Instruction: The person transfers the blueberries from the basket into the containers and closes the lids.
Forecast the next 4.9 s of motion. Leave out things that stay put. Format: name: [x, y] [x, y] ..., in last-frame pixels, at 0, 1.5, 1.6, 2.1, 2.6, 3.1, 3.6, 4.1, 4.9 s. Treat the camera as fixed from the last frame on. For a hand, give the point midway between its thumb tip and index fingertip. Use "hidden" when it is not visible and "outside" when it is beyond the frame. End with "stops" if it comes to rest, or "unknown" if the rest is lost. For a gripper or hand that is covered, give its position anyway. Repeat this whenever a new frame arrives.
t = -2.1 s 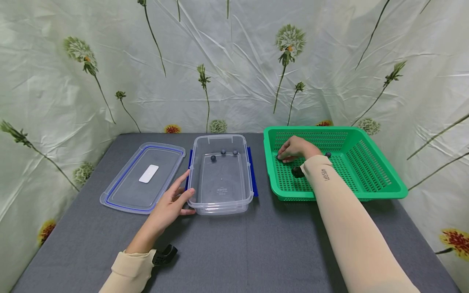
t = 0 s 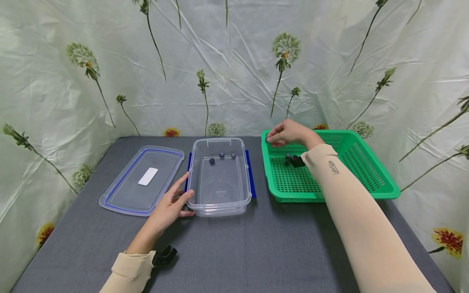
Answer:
blueberry: [267, 140] [234, 148] [234, 149] [237, 158] stops
right hand: [266, 140] [232, 149] [232, 149] [232, 148] [234, 147] [243, 142] [255, 140] [267, 141] [280, 155]

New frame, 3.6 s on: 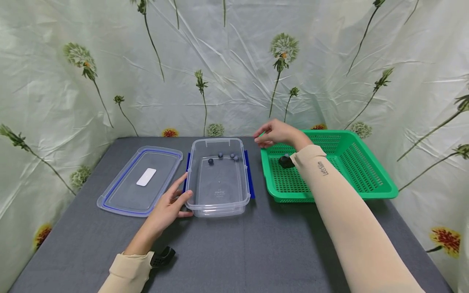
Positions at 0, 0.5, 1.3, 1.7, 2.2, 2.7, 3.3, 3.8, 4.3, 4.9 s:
blueberry: hidden [286, 164] [286, 164] [286, 164] [285, 163] [286, 162] [283, 158] [277, 149] [268, 142] [253, 140]
right hand: [253, 140] [266, 141] [279, 155] [281, 160] [284, 162] [285, 164] [282, 159] [277, 150] [268, 142] [252, 141]

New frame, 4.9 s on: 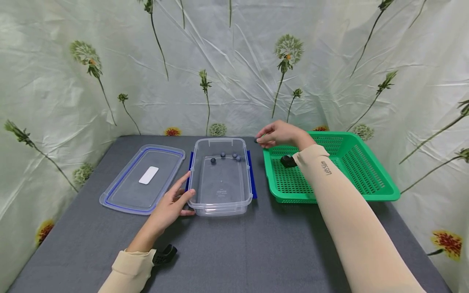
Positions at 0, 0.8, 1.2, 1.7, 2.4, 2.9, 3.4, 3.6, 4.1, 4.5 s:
blueberry: [256, 140] [236, 146] [234, 160] stops
right hand: [256, 141] [234, 147] [232, 147] [235, 145] [247, 139] [257, 138] [266, 138] [269, 139] [276, 145] [286, 151]

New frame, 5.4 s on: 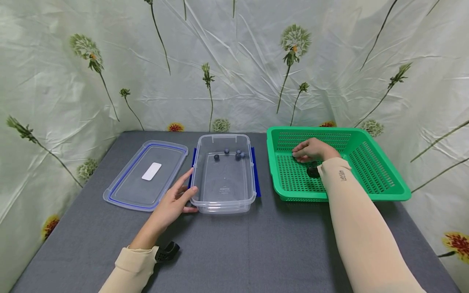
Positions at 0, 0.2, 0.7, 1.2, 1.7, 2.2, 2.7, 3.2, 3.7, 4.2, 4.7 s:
blueberry: [294, 155] [294, 155] [295, 157] [295, 156] [295, 148] [286, 139] [271, 134] [255, 136] [240, 141] [236, 147] [230, 214]
right hand: [292, 155] [293, 156] [294, 157] [295, 157] [295, 147] [285, 139] [269, 135] [254, 136] [239, 142] [236, 143] [239, 140]

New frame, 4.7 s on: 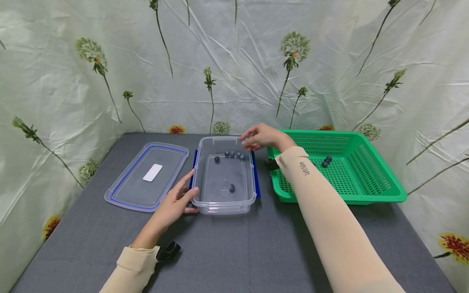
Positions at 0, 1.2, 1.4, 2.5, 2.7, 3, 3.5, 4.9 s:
blueberry: [313, 165] [313, 165] [313, 165] [313, 165] [313, 165] [313, 165] [313, 164] [303, 151]
right hand: [240, 142] [273, 137] [278, 137] [308, 152] [311, 156] [312, 159] [314, 164] [303, 152]

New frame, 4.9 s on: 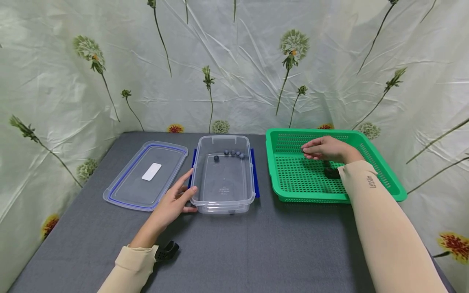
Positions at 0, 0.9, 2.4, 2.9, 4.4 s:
blueberry: [303, 151] [251, 147] [226, 162] stops
right hand: [302, 151] [250, 148] [221, 157] [220, 150] [297, 141]

